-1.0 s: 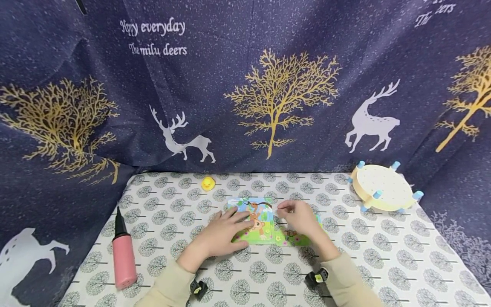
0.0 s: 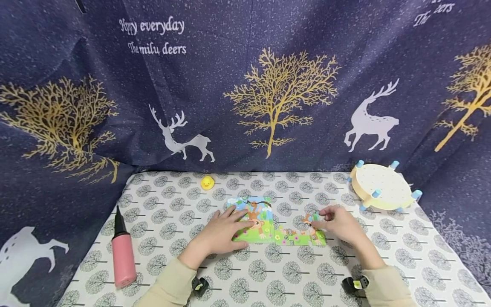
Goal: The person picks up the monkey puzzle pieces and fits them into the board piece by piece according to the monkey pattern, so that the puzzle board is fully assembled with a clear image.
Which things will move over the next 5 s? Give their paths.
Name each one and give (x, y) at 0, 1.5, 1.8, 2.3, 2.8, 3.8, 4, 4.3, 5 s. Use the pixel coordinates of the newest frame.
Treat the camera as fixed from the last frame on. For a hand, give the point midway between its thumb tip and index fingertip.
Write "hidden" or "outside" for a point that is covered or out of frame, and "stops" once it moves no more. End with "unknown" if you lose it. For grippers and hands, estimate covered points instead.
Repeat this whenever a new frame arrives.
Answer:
blue-green puzzle piece with monkey ear: (311, 219) (310, 218) (311, 218) (311, 216) (308, 215) (272, 215) (267, 215) stops
right hand: (315, 220) (309, 220) (309, 219) (314, 216) (313, 213) (275, 214) (271, 214) (267, 215) (266, 214)

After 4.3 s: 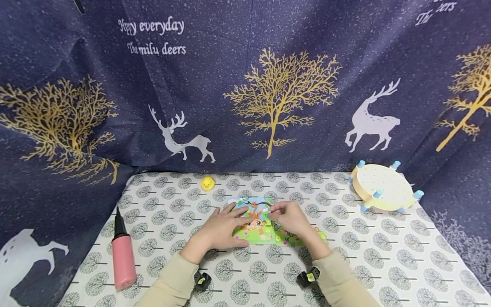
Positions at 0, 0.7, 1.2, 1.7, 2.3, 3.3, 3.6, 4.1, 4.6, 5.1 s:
green corner puzzle piece with yellow flower: (282, 237) (282, 237) (282, 237) (282, 237) (282, 237) (283, 238) (283, 239) (282, 238) (277, 234) (252, 232)
right hand: (268, 216) (267, 215) (268, 215) (276, 216) (285, 229) (286, 243) (286, 242) (286, 240) (279, 232) (255, 228)

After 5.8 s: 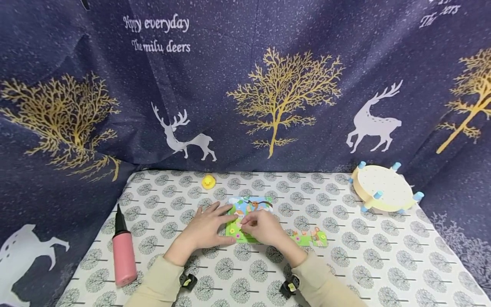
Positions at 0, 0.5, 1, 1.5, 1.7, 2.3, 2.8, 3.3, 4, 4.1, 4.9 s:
green puzzle piece with pink flower: (302, 238) (302, 238) (302, 238) (302, 238) (301, 238) (301, 238) (301, 238) (300, 238) (301, 240) (301, 240) (275, 231)
left hand: (236, 229) (236, 229) (237, 229) (237, 229) (238, 226) (241, 221) stops
right hand: (240, 228) (242, 226) (267, 224) (295, 229) (299, 234) (302, 242) (302, 243) (303, 237) (304, 236) (304, 236) (280, 228)

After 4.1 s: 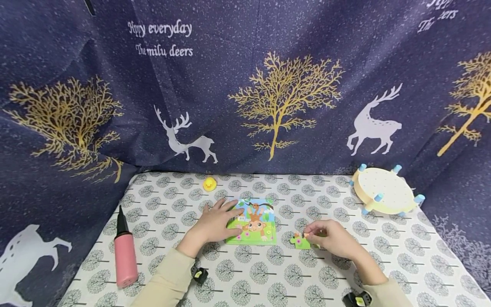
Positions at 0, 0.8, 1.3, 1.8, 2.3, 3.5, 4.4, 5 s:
green puzzle piece with pink flower: (302, 241) (275, 233) (254, 232) (250, 232) (251, 236) stops
right hand: (305, 238) (281, 230) (259, 229) (254, 229) (263, 226) (316, 234) (320, 245) (322, 245)

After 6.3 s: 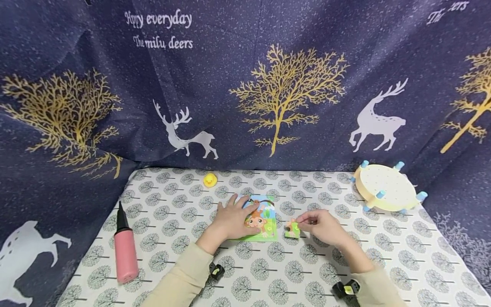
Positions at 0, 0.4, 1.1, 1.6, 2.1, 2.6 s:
green corner puzzle piece with monkey hand: (292, 229) (274, 228) (267, 228) stops
right hand: (296, 227) (279, 226) (270, 226) stops

